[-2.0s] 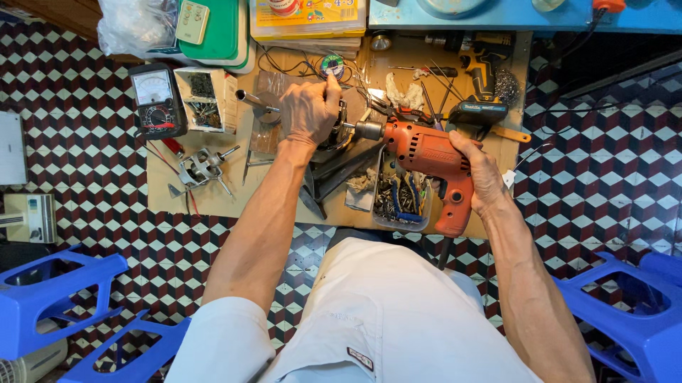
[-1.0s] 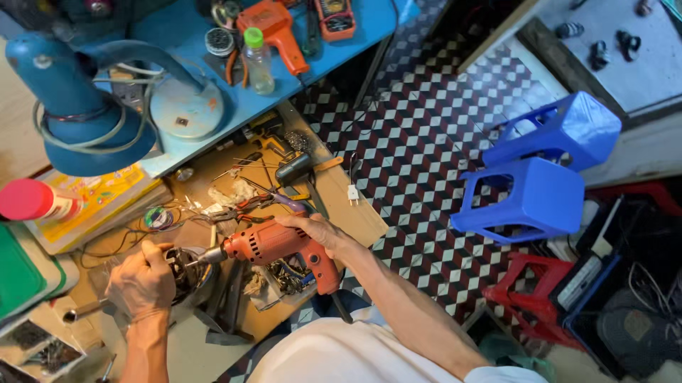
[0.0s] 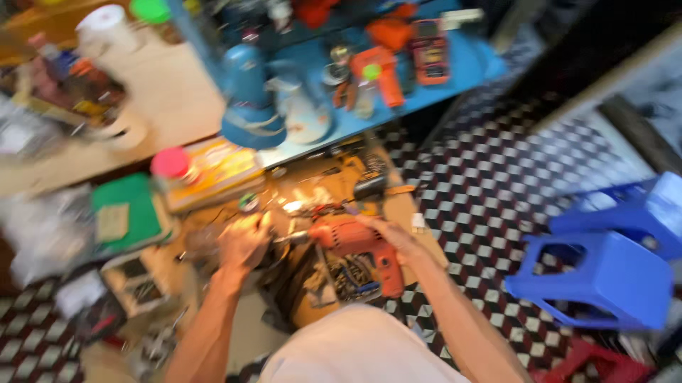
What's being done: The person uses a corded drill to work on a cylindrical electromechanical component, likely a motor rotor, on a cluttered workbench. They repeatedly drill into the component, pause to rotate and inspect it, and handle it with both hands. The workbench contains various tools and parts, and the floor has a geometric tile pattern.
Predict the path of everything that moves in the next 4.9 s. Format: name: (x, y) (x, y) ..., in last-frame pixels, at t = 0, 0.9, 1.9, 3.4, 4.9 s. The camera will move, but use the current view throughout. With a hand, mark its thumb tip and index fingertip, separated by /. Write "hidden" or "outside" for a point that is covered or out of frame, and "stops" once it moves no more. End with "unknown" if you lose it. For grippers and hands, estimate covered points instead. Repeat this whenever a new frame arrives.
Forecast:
orange corded drill: (358, 237) (380, 226) (381, 220) (379, 217) (376, 214)
cylindrical motor with shaft: (261, 244) (285, 226) stops
left hand: (268, 216)/(261, 223) (294, 198)/(293, 213) (290, 197)/(291, 209) (285, 197)/(287, 208) (284, 192)/(286, 204)
right hand: (361, 217)/(355, 223) (384, 208)/(380, 216) (387, 204)/(384, 211) (383, 200)/(382, 208) (382, 198)/(378, 205)

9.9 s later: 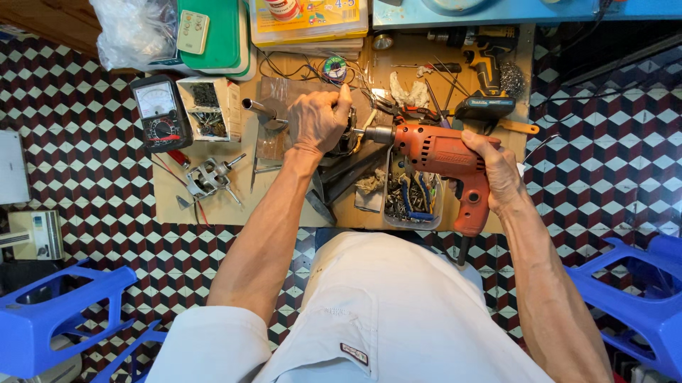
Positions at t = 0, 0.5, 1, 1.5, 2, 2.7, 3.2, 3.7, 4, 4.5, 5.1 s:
orange corded drill: (448, 152) (449, 154) (449, 153) (450, 153) (452, 154) (438, 162) (430, 162) (432, 165) (435, 164) (427, 163) (424, 165)
cylindrical motor with shaft: (330, 126) (331, 127) (331, 127) (331, 128) (336, 127) (328, 123) (323, 128) (324, 127) (327, 129) (314, 131) (318, 127)
left hand: (348, 88)/(339, 111) (346, 89)/(338, 111) (346, 87)/(337, 114) (347, 89)/(338, 112) (351, 86)/(341, 111) (270, 134)/(282, 130) (279, 114)/(285, 108) (282, 110)/(289, 111) (285, 110)/(291, 112) (320, 167)/(310, 98) (301, 146)/(324, 92)
right hand: (471, 138)/(457, 143) (472, 135)/(461, 141) (474, 136)/(463, 137) (475, 137)/(465, 137) (474, 139)/(462, 140) (455, 148)/(441, 150) (451, 153)/(440, 153) (449, 153)/(436, 155) (452, 150)/(441, 154) (446, 146)/(432, 153) (445, 148)/(431, 152)

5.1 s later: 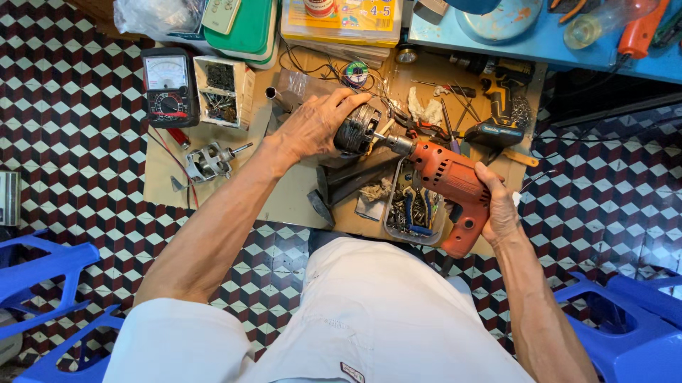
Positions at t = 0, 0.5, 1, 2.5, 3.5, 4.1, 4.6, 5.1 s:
orange corded drill: (456, 180) (456, 176) (461, 177) (474, 171) stops
left hand: (332, 145)/(369, 93) (346, 176)/(305, 135) (357, 159)/(331, 107) (386, 94)/(373, 109) (379, 90)/(380, 104) stops
right hand: (483, 166)/(464, 168) (484, 166)/(465, 167) (487, 164)/(464, 168) (497, 156)/(481, 156) (501, 149)/(482, 154) stops

